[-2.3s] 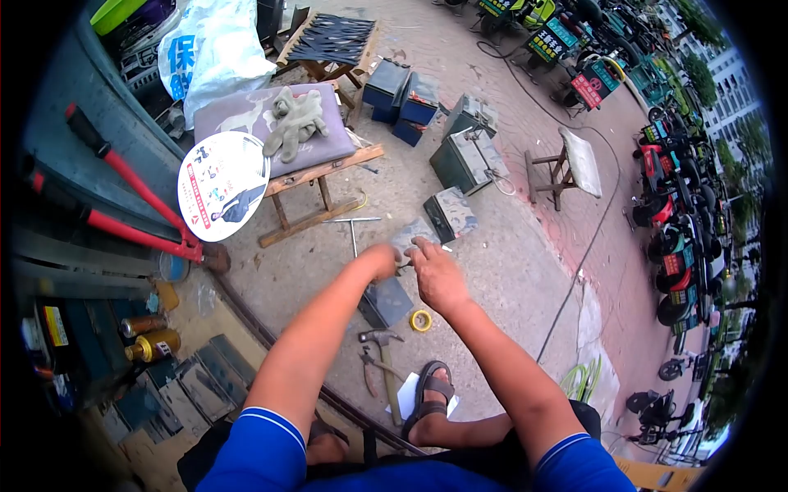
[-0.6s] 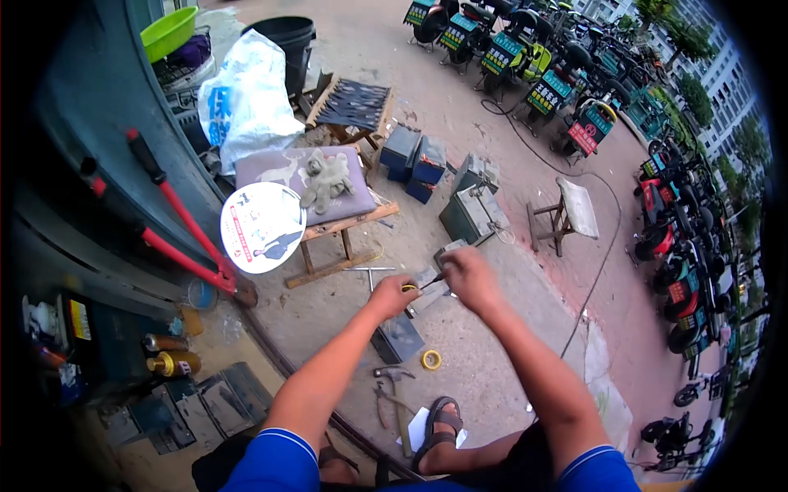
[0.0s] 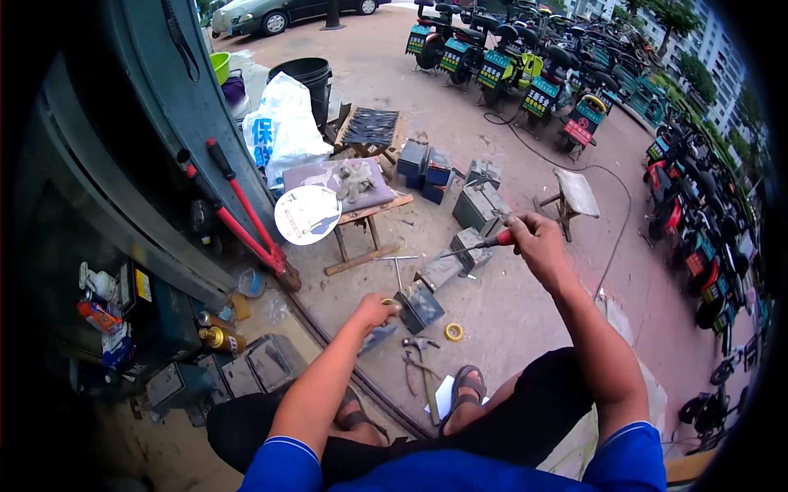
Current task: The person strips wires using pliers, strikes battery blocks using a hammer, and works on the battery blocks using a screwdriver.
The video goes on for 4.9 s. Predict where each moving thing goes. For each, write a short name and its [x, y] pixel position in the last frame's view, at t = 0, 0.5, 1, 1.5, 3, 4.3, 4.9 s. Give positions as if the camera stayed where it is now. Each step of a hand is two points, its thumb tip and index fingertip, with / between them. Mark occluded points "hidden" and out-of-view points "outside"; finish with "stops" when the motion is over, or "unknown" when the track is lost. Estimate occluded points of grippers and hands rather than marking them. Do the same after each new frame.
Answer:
red-handled screwdriver: [483, 245] [514, 265] [491, 268] [514, 252] [421, 279] [410, 279] [413, 280]
short yellow wire: [389, 301] [391, 281] [392, 264] [394, 248] stops
left hand: [403, 306]/[401, 308] [386, 292]/[376, 285] [406, 291]/[401, 284] [411, 301]/[405, 289] [410, 292]/[393, 293] stops
right hand: [510, 225]/[507, 234] [524, 259]/[526, 254] [503, 274]/[509, 263] [521, 257]/[527, 248] [425, 282]/[425, 276] [413, 279]/[422, 276] [420, 281]/[426, 279]

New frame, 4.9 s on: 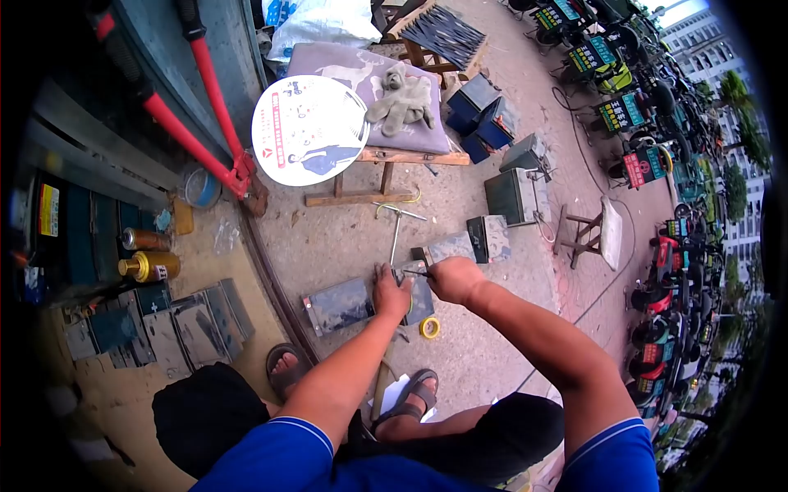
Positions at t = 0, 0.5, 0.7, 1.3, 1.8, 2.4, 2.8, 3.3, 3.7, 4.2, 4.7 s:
red-handled screwdriver: [421, 274] [419, 270] [418, 269] [409, 262] [421, 269] [431, 271] [432, 268] [435, 263] [467, 269] [464, 288] [482, 277]
dusty blue-grey battery block: [339, 306] [339, 306] [339, 306] [339, 306] [339, 306] [339, 306] [339, 306] [339, 306] [339, 306] [330, 317] [328, 333]
left hand: [410, 280]/[386, 264] [410, 280]/[387, 263] [409, 280]/[387, 263] [410, 281]/[387, 263] [414, 274]/[407, 255] [418, 271]/[418, 266] [418, 273]/[411, 269] [411, 274]/[410, 266] [407, 278]/[388, 250] [368, 320]/[366, 271] [340, 317]/[309, 265]
right hand: [430, 282]/[437, 278] [436, 274]/[441, 271] [437, 274]/[442, 272] [433, 260]/[437, 262] [429, 261]/[435, 249] [438, 256]/[448, 251] [432, 256]/[441, 253] [437, 268]/[440, 267] [482, 275]/[471, 279] [457, 286]/[456, 295] [473, 280]/[470, 287]

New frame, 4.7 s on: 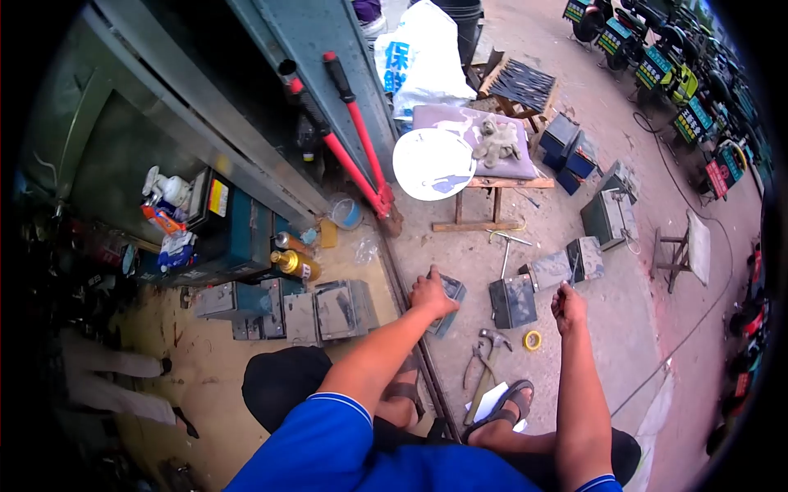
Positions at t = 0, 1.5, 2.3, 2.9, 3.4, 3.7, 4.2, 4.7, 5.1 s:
red-handled screwdriver: [570, 278] [681, 317] [689, 328] [682, 351] [668, 350] [696, 362] [694, 337] [683, 327] [628, 350]
dusty blue-grey battery block: [443, 304] [528, 320] hidden hidden hidden hidden hidden hidden hidden
dark battery block with teal side: [512, 301] [522, 312] [512, 287] [364, 286] [327, 299] stops
dusty light grey battery block: [547, 271] [547, 271] [547, 271] [547, 271] [547, 271] [547, 271] [550, 272] [498, 274] [454, 308]
left hand: [455, 307]/[433, 266] [514, 311]/[535, 304] [504, 307]/[511, 264] [378, 275]/[339, 234] [334, 282]/[310, 259] [431, 281]/[419, 238] [549, 292]/[545, 252] [516, 286]/[490, 263] [471, 331]/[441, 308]
right hand: [563, 281]/[561, 287] [670, 343]/[663, 332] [671, 355]/[680, 337] [664, 380]/[669, 360] [653, 379]/[657, 363] [676, 391]/[675, 373] [681, 347]/[675, 349] [673, 339]/[664, 342] [620, 380]/[626, 357]

